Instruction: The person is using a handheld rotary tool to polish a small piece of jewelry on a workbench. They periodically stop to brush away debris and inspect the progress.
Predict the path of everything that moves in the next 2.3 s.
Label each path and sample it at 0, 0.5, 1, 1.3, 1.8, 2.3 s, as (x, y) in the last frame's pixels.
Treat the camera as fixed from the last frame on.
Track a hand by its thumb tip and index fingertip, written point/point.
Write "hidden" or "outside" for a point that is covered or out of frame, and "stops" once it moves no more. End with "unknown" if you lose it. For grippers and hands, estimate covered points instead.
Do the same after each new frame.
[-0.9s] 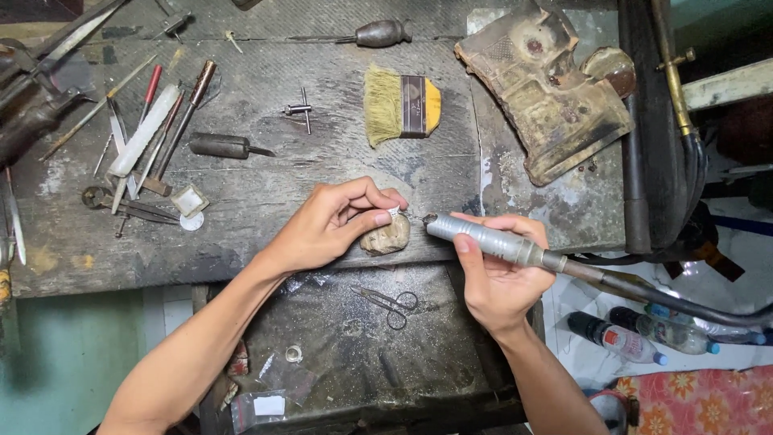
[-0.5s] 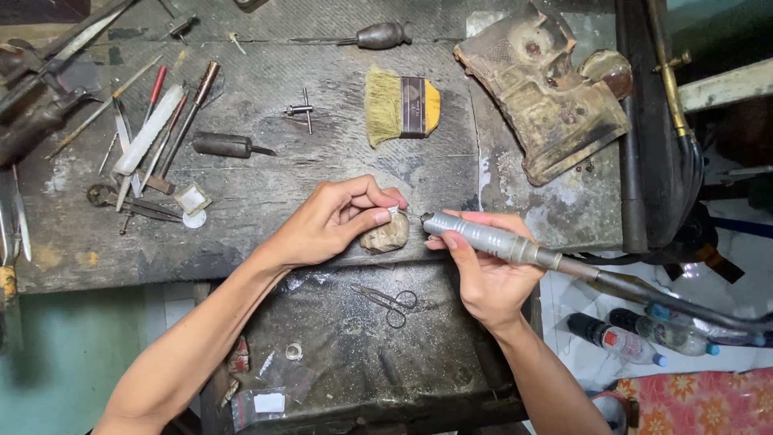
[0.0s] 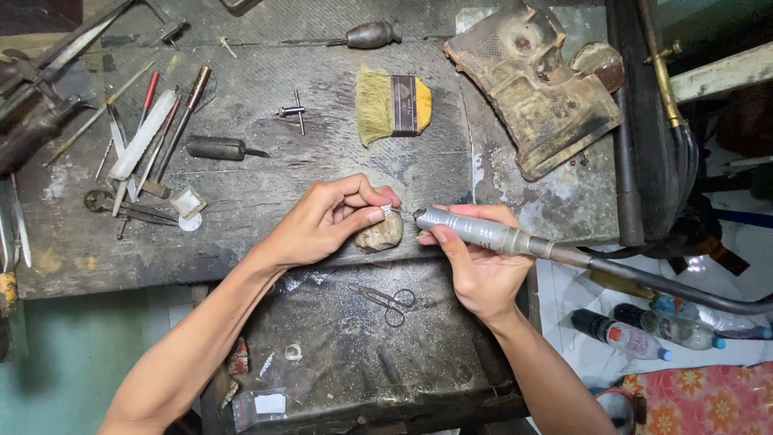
silver rotary tool handpiece: (479, 232) (491, 223) (487, 212) stops
small silver ring: (385, 209) (385, 208) (382, 207) (372, 193) (361, 186) (369, 189)
left hand: (380, 215)/(388, 207) (376, 210)/(390, 201) (372, 215)/(387, 200) (366, 205)/(379, 177) (350, 180)/(370, 171) (362, 194)/(375, 174)
right hand: (432, 227)/(450, 211) (470, 219)/(482, 202) (474, 211)/(488, 196) (474, 211)/(488, 196) (474, 211)/(487, 196) (477, 213)/(491, 202)

